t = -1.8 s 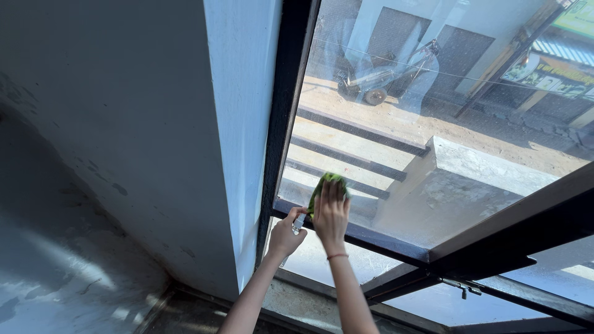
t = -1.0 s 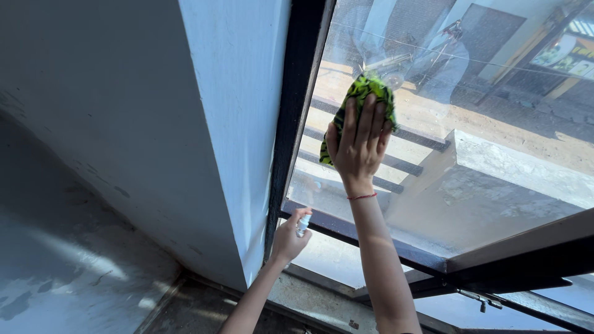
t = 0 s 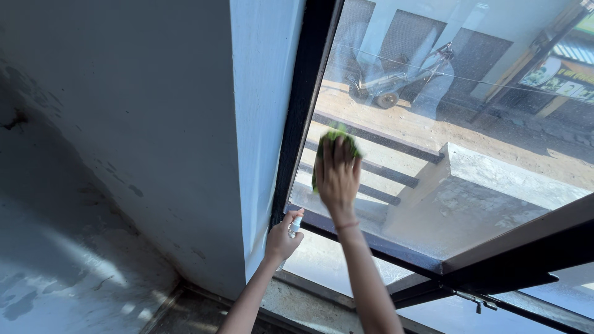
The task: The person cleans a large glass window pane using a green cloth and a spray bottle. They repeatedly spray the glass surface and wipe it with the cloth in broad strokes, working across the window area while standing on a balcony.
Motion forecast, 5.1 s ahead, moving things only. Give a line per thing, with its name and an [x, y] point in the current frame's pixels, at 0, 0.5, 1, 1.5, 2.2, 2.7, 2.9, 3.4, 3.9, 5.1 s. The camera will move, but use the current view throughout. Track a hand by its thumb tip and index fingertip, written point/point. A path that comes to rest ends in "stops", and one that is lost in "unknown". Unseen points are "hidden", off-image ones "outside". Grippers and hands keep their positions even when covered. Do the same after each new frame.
green and black patterned cloth: [336, 156] [343, 91] [318, 166] [316, 203] [391, 256] [301, 205] [295, 205] [393, 257] [413, 270] [313, 212]
small clear spray bottle: [291, 236] [295, 234] [296, 239] [296, 241] [293, 241] [300, 237] [307, 239] [312, 245] [314, 247] [308, 242]
left hand: [300, 231]/[299, 212] [301, 230]/[300, 212] [302, 237]/[304, 222] [301, 240]/[305, 223] [302, 245]/[306, 226] [310, 237]/[312, 215] [317, 238]/[320, 217] [319, 245]/[324, 227] [322, 247]/[327, 220] [319, 240]/[319, 219]
right hand: [317, 162]/[327, 138] [321, 104]/[331, 78] [303, 183]/[304, 163] [315, 216]/[303, 199] [390, 255]/[381, 238] [303, 231]/[295, 210] [298, 227]/[290, 207] [390, 259]/[389, 244] [414, 268]/[418, 251] [311, 227]/[308, 212]

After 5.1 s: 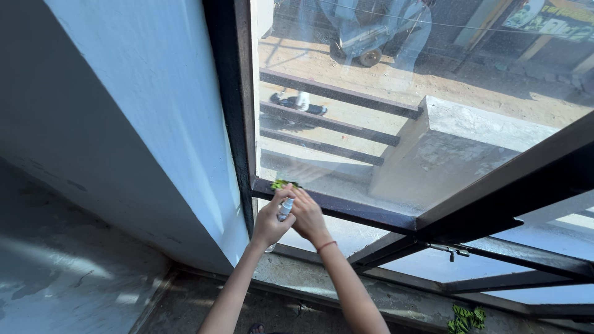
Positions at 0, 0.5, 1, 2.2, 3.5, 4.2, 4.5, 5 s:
green and black patterned cloth: [284, 187] [388, 223] [418, 243] [437, 185] [429, 203] [593, 77] [549, 71] [282, 45]
small clear spray bottle: [280, 218] [288, 223] [287, 225] [288, 225] [287, 234] [286, 231] [288, 232] [291, 230]
left hand: [292, 215]/[289, 194] [296, 223]/[301, 200] [295, 225]/[298, 204] [295, 226]/[299, 206] [292, 237]/[296, 218] [291, 235]/[290, 199] [293, 235]/[299, 217] [296, 232]/[300, 216]
right hand: [284, 203]/[279, 189] [384, 226]/[386, 209] [430, 239]/[422, 228] [415, 186]/[447, 176] [403, 205]/[418, 194] [526, 100]/outside [488, 91]/[556, 62] [257, 66]/[266, 33]

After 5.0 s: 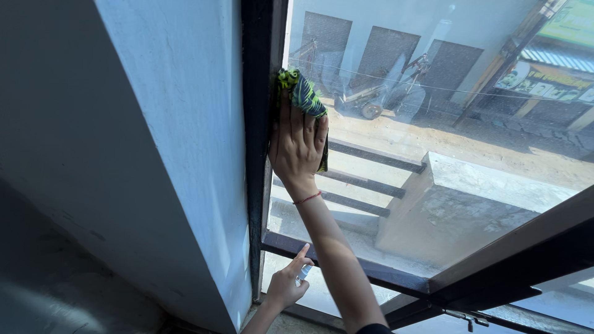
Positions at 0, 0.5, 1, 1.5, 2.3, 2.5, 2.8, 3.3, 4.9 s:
green and black patterned cloth: [303, 107] [349, 122] outside [506, 193] [298, 142] [332, 167] [460, 189] [527, 192] [394, 216]
right hand: [278, 123]/[289, 96] [325, 142]/[332, 118] [548, 163]/outside [477, 196]/[518, 184] [277, 160]/[280, 139] [314, 175]/[320, 157] [440, 197]/[468, 179] [498, 198]/[542, 181] [380, 214]/[400, 204]

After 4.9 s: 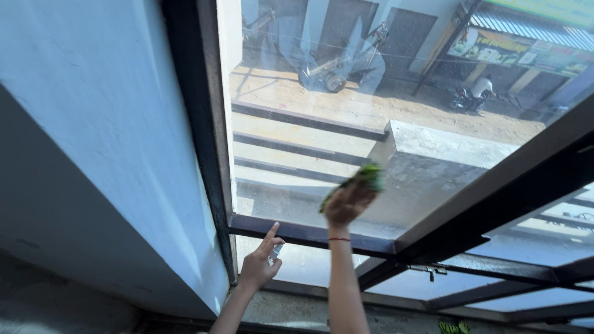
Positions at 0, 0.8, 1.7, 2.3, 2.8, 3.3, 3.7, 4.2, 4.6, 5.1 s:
green and black patterned cloth: [357, 186] [468, 152] [320, 171] [317, 181] [463, 146] [434, 186] [412, 207] [272, 154] [269, 186] [456, 163]
small clear spray bottle: [270, 259] [273, 257] [275, 256] [275, 257] [275, 258] [275, 256] [259, 256] [256, 256] stops
left hand: [276, 259]/[280, 245] [280, 258]/[281, 243] [283, 256]/[285, 242] [281, 256]/[284, 242] [280, 257]/[283, 245] [279, 258]/[284, 243] [263, 255]/[268, 238] [262, 258]/[264, 241] stops
right hand: [344, 186]/[361, 174] [446, 164]/[476, 142] [300, 177]/[318, 162] [299, 186]/[307, 169] [439, 157]/[476, 139] [413, 193]/[444, 181] [392, 209]/[420, 203] [253, 167]/[259, 147] [261, 196]/[256, 184] [435, 171]/[466, 152]

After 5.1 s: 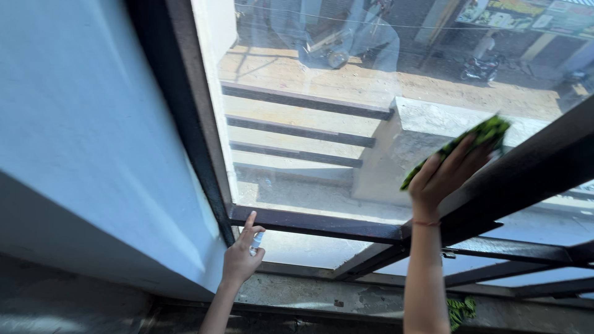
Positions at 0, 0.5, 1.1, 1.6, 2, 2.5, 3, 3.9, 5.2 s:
green and black patterned cloth: [461, 148] [444, 162] [350, 203] [382, 212] [325, 208] [382, 214] [340, 175] [319, 93] [349, 217]
small clear spray bottle: [252, 250] [254, 242] [255, 244] [255, 244] [256, 243] [257, 245] [256, 245] [263, 242] [264, 258]
left hand: [258, 251]/[261, 231] [262, 242]/[262, 226] [264, 244]/[264, 226] [263, 244]/[264, 227] [264, 245]/[265, 226] [264, 246]/[264, 228] [264, 245]/[265, 222] [269, 244]/[270, 225] [277, 250]/[275, 234]
right hand: [439, 158]/[473, 137] [422, 172]/[449, 153] [356, 199]/[374, 205] [398, 207]/[410, 211] [329, 203]/[350, 209] [392, 206]/[409, 211] [322, 183]/[336, 167] [284, 123]/[289, 87] [354, 231]/[341, 216]

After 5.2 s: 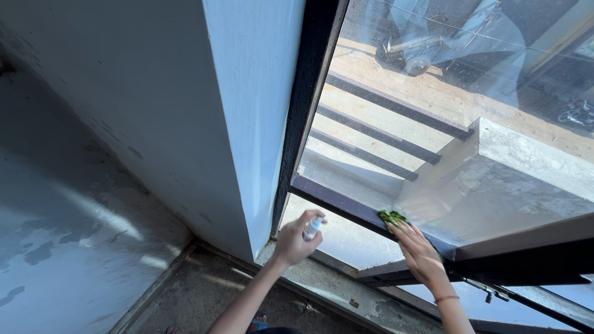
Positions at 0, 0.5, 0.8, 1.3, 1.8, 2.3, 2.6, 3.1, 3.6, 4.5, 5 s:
green and black patterned cloth: [399, 225] [313, 184] [339, 199] [426, 244] [366, 234] [522, 278] [487, 247] [480, 244] [476, 234] [455, 213] [433, 225]
small clear spray bottle: [305, 235] [303, 240] [304, 243] [310, 260] [310, 274] [399, 249] [492, 231] [530, 213] [419, 187] [375, 182] [371, 182]
left hand: [319, 232]/[322, 216] [322, 235]/[315, 218] [325, 231]/[316, 215] [319, 242]/[319, 218] [315, 245]/[317, 233] [418, 261]/[415, 223] [509, 247]/[530, 207] [542, 235]/[571, 196] [436, 178]/[442, 154] [396, 184]/[398, 158] [395, 188]/[398, 160]
right hand: [401, 241]/[392, 222] [302, 198]/[293, 180] [329, 218]/[322, 197] [420, 260]/[419, 240] [369, 241]/[371, 226] [499, 284]/[534, 275] [466, 251]/[495, 237] [458, 244]/[486, 233] [454, 234]/[483, 226] [419, 208]/[453, 196] [404, 226]/[431, 209]

